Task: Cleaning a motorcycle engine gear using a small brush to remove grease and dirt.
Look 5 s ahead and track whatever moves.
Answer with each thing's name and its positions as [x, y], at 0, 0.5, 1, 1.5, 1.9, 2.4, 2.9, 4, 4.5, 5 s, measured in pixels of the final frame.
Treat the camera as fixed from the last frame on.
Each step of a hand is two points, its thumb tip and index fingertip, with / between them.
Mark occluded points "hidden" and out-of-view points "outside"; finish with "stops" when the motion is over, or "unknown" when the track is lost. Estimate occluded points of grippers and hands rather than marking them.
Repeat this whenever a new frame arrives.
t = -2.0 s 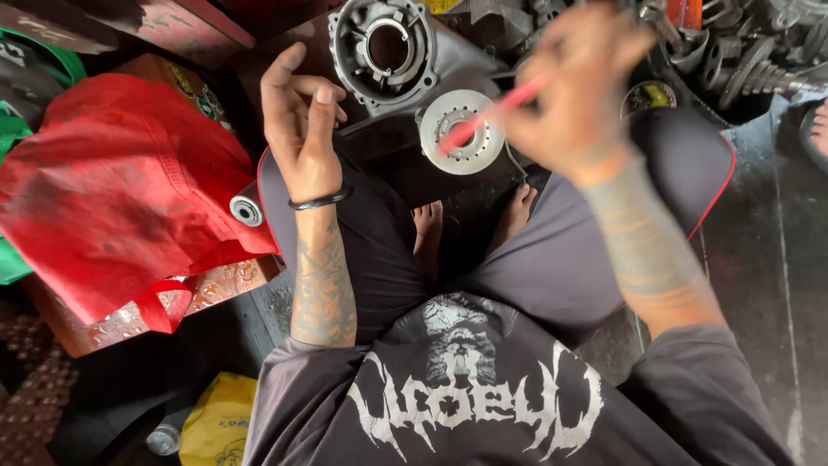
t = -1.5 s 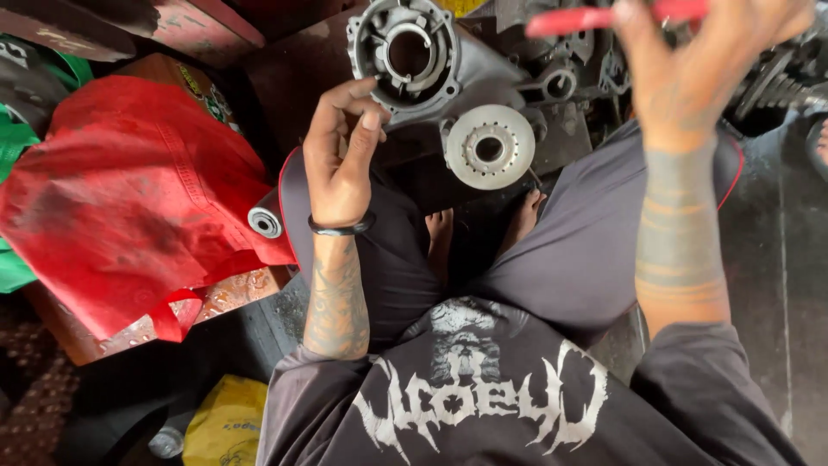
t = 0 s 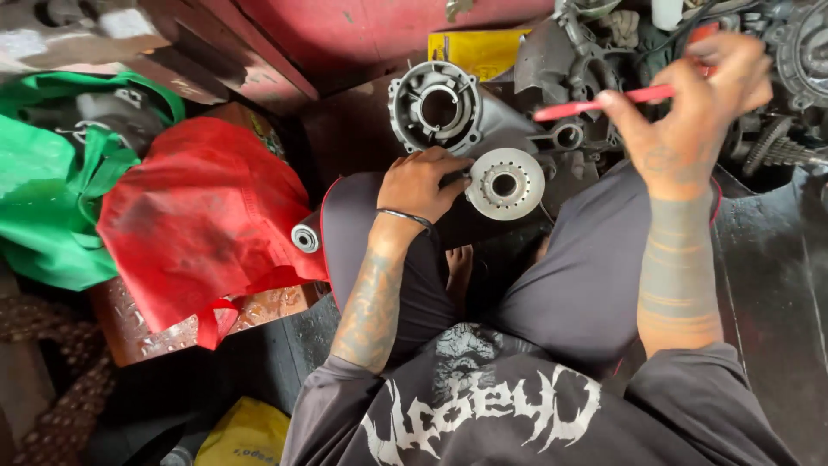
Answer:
red toothbrush: [627, 98] [520, 213] [594, 154] [529, 201] [604, 132] [547, 181] [547, 168] [553, 159] [574, 141] [512, 208]
left hand: [465, 185]/[468, 167] [456, 200]/[458, 188] [451, 200]/[455, 183] [450, 200]/[454, 183] [455, 204]/[457, 183] [455, 203]/[457, 180] [454, 205]/[458, 180] [456, 187]/[459, 174] [455, 189]/[467, 171] [456, 183]/[459, 170]
right hand: [568, 108]/[619, 120] [509, 208]/[546, 189] [547, 165]/[593, 169] [518, 205]/[554, 186] [561, 150]/[595, 151] [526, 187]/[567, 178] [529, 157]/[567, 157] [543, 153]/[573, 163] [550, 148]/[583, 136] [510, 190]/[544, 192]

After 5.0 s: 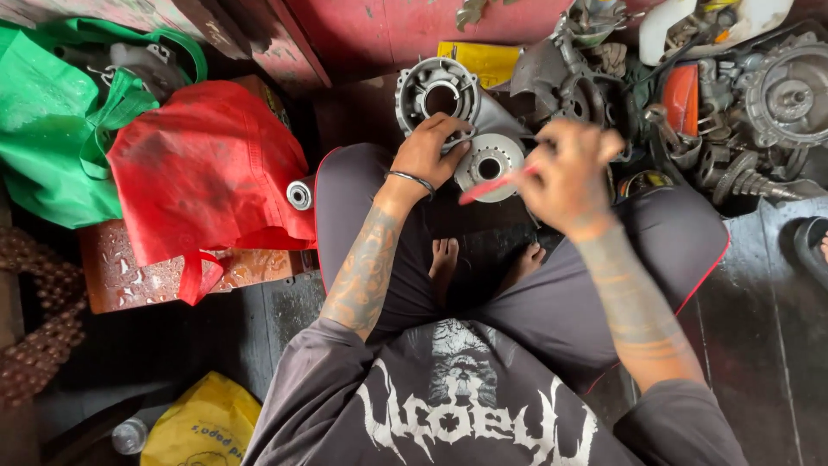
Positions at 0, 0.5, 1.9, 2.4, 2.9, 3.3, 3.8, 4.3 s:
red toothbrush: [517, 176] [514, 169] [496, 174] [500, 169] [516, 155] [513, 146] [507, 165] [508, 175]
right hand: [518, 157]/[552, 163] [517, 139]/[556, 155] [496, 153]/[529, 139] [506, 136]/[545, 149] [513, 135]/[545, 144] [494, 139]/[529, 145] [504, 155]/[532, 153] [507, 158]/[535, 152]

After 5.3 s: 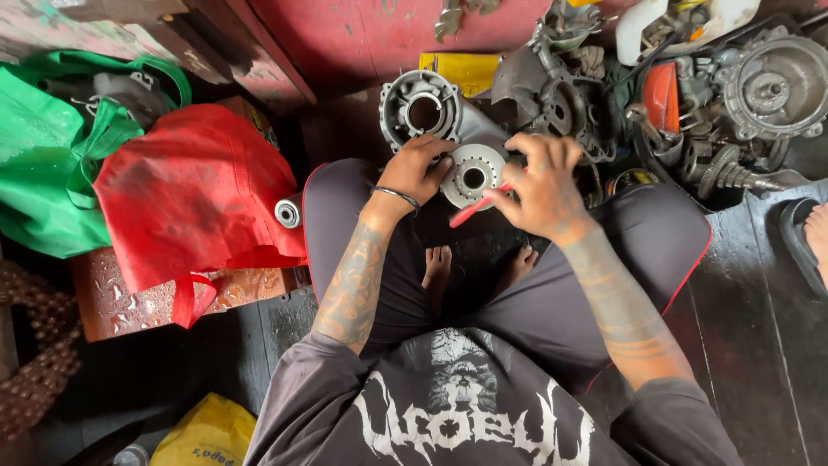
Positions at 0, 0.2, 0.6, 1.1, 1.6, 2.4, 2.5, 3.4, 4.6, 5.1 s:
red toothbrush: [494, 197] [529, 160] [517, 170] [510, 179] [506, 191] [529, 171] [514, 188] [500, 189] [523, 155] [532, 148]
right hand: [498, 165]/[530, 174] [519, 151]/[552, 158] [510, 162]/[539, 168] [505, 171]/[531, 171] [508, 175]/[532, 175] [521, 159]/[550, 168] [506, 175]/[532, 179] [500, 172]/[525, 171] [509, 146]/[542, 157] [516, 143]/[542, 155]

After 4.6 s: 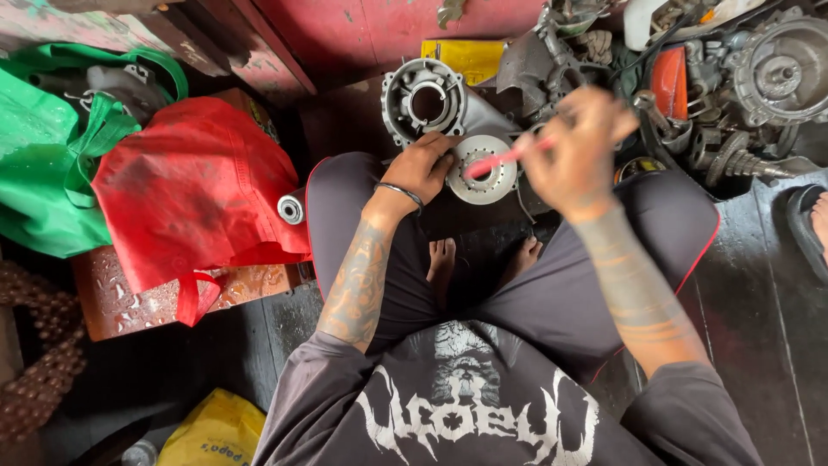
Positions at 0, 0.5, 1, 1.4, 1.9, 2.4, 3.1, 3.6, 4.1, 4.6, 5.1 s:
red toothbrush: [528, 149] [537, 142] [536, 139] [487, 188] [490, 183] [504, 161] [528, 131] [514, 140] [517, 172] [514, 189] [518, 190]
left hand: [449, 158]/[462, 141] [449, 161]/[464, 142] [451, 160]/[465, 141] [449, 158]/[464, 140] [434, 158]/[456, 132] [427, 153]/[446, 134] [422, 159]/[445, 134] [424, 154]/[443, 135] [440, 152]/[451, 138] [447, 153]/[455, 141] [452, 163]/[458, 141]
right hand: [514, 140]/[547, 151] [521, 137]/[547, 150] [515, 133]/[544, 149] [489, 158]/[518, 165] [496, 155]/[520, 160] [502, 145]/[526, 150] [508, 132]/[530, 145] [495, 140]/[522, 147] [507, 162]/[540, 168] [517, 167]/[548, 170] [523, 164]/[553, 173]

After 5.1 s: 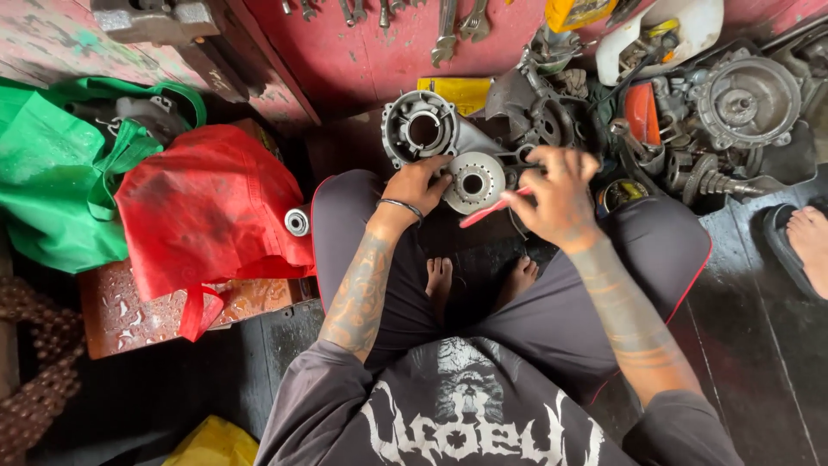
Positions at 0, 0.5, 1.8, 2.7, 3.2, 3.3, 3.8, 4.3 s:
red toothbrush: [508, 201] [518, 194] [511, 164] [480, 197] [489, 189] [491, 185] [494, 203] [590, 166]
left hand: [446, 178]/[450, 158] [445, 179]/[449, 158] [444, 180]/[451, 158] [429, 158]/[441, 147] [427, 157]/[438, 147] [428, 158]/[438, 149] [428, 160]/[438, 152] [431, 169]/[440, 153]
right hand: [511, 175]/[540, 183] [516, 171]/[544, 182] [504, 152]/[533, 160] [481, 171]/[509, 178] [491, 167]/[518, 174] [483, 177]/[511, 181] [500, 183]/[528, 187] [582, 162]/[603, 173]

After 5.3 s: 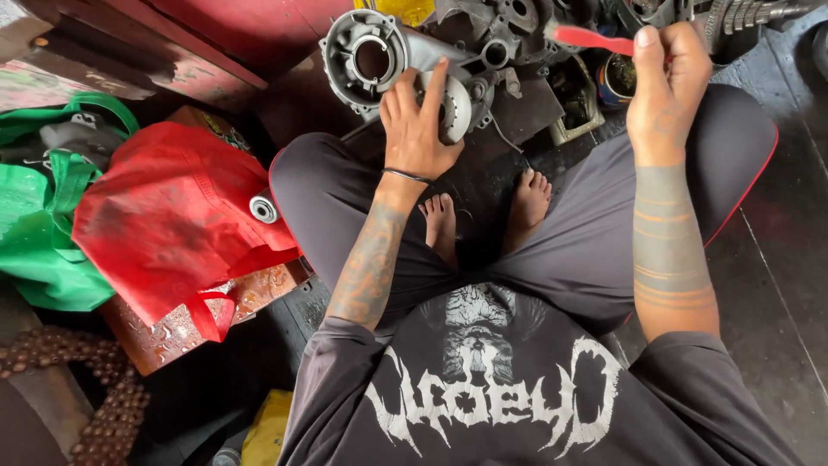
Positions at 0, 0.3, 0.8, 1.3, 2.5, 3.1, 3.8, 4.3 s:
red toothbrush: [618, 45] [638, 32] [606, 41] [517, 76] [500, 119] [531, 80] [491, 118] [492, 120]
round metal gear with flat disc: [446, 109] [340, 99] [379, 109] [422, 128] [419, 122] [407, 128] [443, 152] [445, 159]
left hand: [454, 135]/[438, 62] [348, 109]/[312, 52] [320, 95]/[389, 49] [364, 105]/[445, 71] [408, 133]/[427, 64] [369, 130]/[420, 65] [413, 125]/[471, 109] [409, 118]/[478, 117]
right hand: [646, 34]/[646, 63] [669, 22]/[652, 46] [627, 49]/[612, 70] [506, 81]/[543, 81] [488, 134]/[509, 124] [550, 85]/[548, 103] [499, 103]/[505, 106] [493, 110]/[508, 109]

